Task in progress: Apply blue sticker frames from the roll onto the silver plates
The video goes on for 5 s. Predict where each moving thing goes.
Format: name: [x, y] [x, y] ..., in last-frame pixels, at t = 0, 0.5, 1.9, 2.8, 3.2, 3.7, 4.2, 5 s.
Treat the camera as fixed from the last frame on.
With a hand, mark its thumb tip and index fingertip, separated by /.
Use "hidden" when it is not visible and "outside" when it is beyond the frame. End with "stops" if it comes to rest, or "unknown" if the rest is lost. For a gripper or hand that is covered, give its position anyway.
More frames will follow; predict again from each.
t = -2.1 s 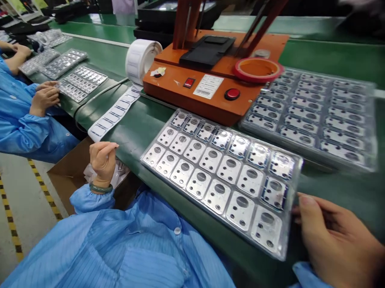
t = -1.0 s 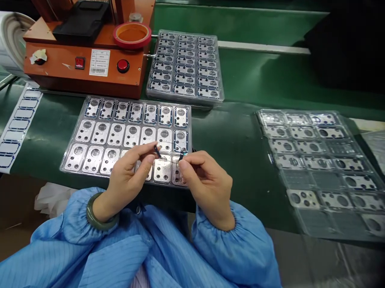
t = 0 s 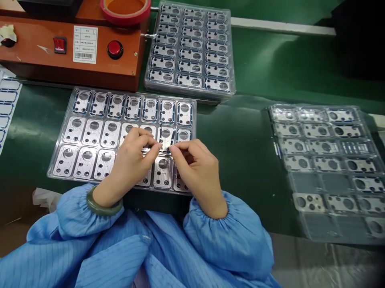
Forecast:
blue sticker frame: [167, 141] [169, 140] [169, 140] [170, 138] [188, 130] [175, 138] [173, 136] [166, 144]
silver plate: [167, 138] [167, 138] [167, 138] [167, 138] [187, 127] [175, 137] [173, 136] [167, 143]
left hand: [158, 144]/[158, 147] [160, 145]/[160, 147] [160, 145]/[160, 146] [160, 144]/[160, 144] [160, 147]/[169, 131] [166, 149]/[167, 132] [165, 148]/[166, 135] [161, 145]/[159, 144]
right hand: [172, 148]/[172, 152] [175, 147]/[174, 154] [174, 147]/[173, 153] [176, 146]/[176, 147] [185, 148]/[188, 145] [178, 153]/[178, 152] [176, 152]/[176, 152] [172, 156]/[171, 155]

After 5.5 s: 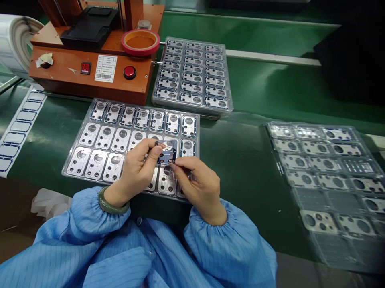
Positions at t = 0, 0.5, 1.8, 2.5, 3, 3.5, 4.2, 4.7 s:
blue sticker frame: [167, 152] [166, 154] [163, 158] [172, 171] [168, 178] [152, 199] [139, 192] [150, 173]
silver plate: [167, 152] [166, 154] [163, 158] [172, 170] [168, 177] [153, 197] [140, 191] [151, 172]
left hand: [159, 148]/[164, 148] [158, 147]/[164, 146] [156, 145]/[159, 152] [171, 159]/[173, 158] [171, 162]/[169, 164] [153, 176]/[151, 180] [139, 171]/[138, 175] [141, 163]/[142, 151]
right hand: [174, 165]/[172, 164] [174, 166]/[172, 165] [181, 167]/[176, 164] [177, 166]/[178, 175] [173, 168]/[174, 177] [160, 187]/[161, 196] [151, 196]/[152, 200] [163, 178]/[162, 169]

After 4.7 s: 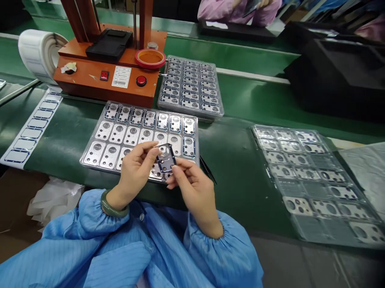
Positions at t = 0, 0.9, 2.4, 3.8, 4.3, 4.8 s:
blue sticker frame: [165, 158] [172, 142] stops
silver plate: [165, 158] [172, 142] stops
blue sticker frame: [16, 156] [16, 156] [16, 156] [158, 154] [160, 141] [161, 145]
left hand: [156, 151]/[156, 143] [38, 164]/[20, 161] [57, 152]/[50, 149] [145, 158]/[145, 154] [150, 141]/[149, 144] [154, 143]/[153, 147]
right hand: [174, 164]/[171, 159] [173, 150]/[176, 149] [177, 151]/[173, 152] [162, 161]/[162, 168] [165, 145]/[163, 149] [166, 146]/[165, 152]

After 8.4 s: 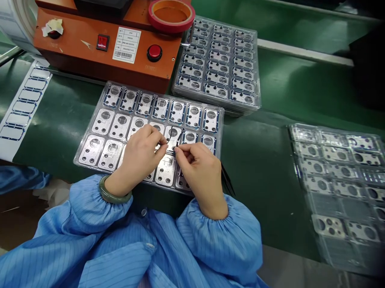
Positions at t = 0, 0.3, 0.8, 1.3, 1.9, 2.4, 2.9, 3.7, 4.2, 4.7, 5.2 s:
blue sticker frame: [173, 141] [173, 140] [173, 140] [172, 139] [192, 129] [182, 138] [178, 138] [172, 135] [174, 137] [176, 141] [183, 150]
silver plate: [173, 138] [173, 138] [173, 138] [173, 138] [192, 130] [182, 138] [178, 138] [172, 135] [173, 136] [176, 142] [183, 151]
left hand: [163, 143]/[163, 145] [162, 143]/[163, 145] [163, 144]/[163, 145] [163, 145]/[162, 143] [172, 148]/[179, 135] [173, 147]/[173, 129] [176, 150]/[169, 138] [170, 149]/[163, 136] [172, 152]/[165, 139] [174, 157]/[168, 143] [178, 165]/[173, 151]
right hand: [178, 149]/[176, 153] [178, 149]/[176, 155] [173, 149]/[177, 154] [173, 149]/[177, 154] [190, 146]/[190, 144] [185, 151]/[185, 151] [185, 157]/[182, 149] [181, 154]/[181, 145] [188, 155]/[190, 144] [194, 156]/[184, 148] [201, 155]/[186, 155]

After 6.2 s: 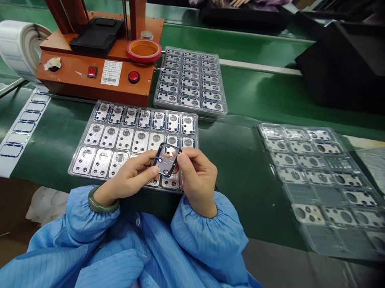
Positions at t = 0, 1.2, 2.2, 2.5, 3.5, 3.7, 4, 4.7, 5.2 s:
blue sticker frame: [167, 160] [153, 169] [162, 165] [167, 161] [157, 143] [159, 144] [155, 142] [140, 139] [140, 139]
silver plate: [167, 160] [153, 169] [162, 165] [167, 161] [157, 143] [159, 144] [155, 142] [140, 139] [140, 139]
left hand: [159, 170]/[170, 155] [155, 155]/[151, 163] [154, 158]/[151, 166] [157, 162]/[154, 167] [152, 151]/[152, 151] [152, 152]/[152, 152] [152, 147]/[147, 136] [143, 147]/[144, 147] [46, 146]/[44, 141]
right hand: [179, 154]/[173, 159] [159, 160]/[159, 167] [169, 155]/[168, 162] [173, 151]/[172, 157] [160, 159]/[159, 151] [160, 159]/[160, 153] [173, 147]/[170, 143] [153, 155]/[150, 150] [152, 155]/[150, 148]

